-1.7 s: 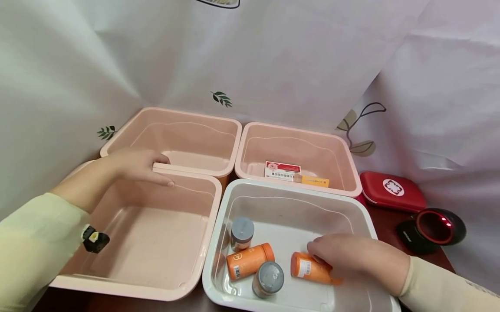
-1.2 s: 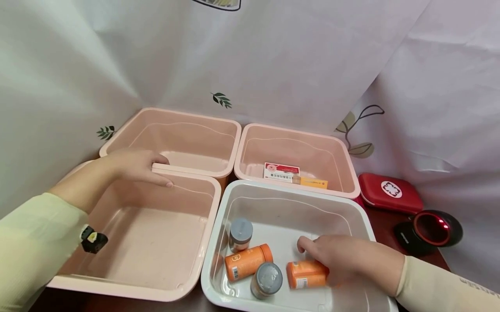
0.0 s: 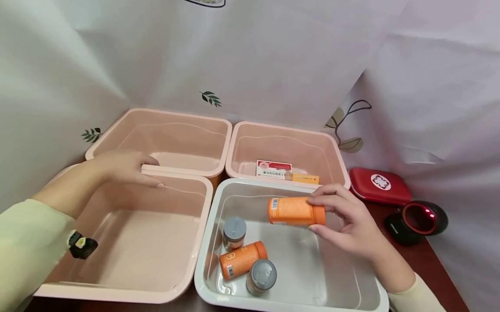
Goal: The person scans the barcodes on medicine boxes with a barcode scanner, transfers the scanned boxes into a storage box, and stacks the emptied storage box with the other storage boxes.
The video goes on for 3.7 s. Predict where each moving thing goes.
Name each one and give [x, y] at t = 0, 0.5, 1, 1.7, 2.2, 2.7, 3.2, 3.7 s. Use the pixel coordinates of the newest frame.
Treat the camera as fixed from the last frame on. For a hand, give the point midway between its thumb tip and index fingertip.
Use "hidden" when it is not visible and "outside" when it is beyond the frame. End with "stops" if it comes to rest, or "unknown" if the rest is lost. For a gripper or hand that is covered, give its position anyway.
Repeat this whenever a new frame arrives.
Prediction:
orange bottle: [296, 211] [331, 205] [355, 213] [417, 210] [412, 223] [413, 228] [404, 209] hidden
right hand: [309, 217] [350, 208] [374, 213] [437, 201] [423, 209] [425, 213] [415, 197] unknown

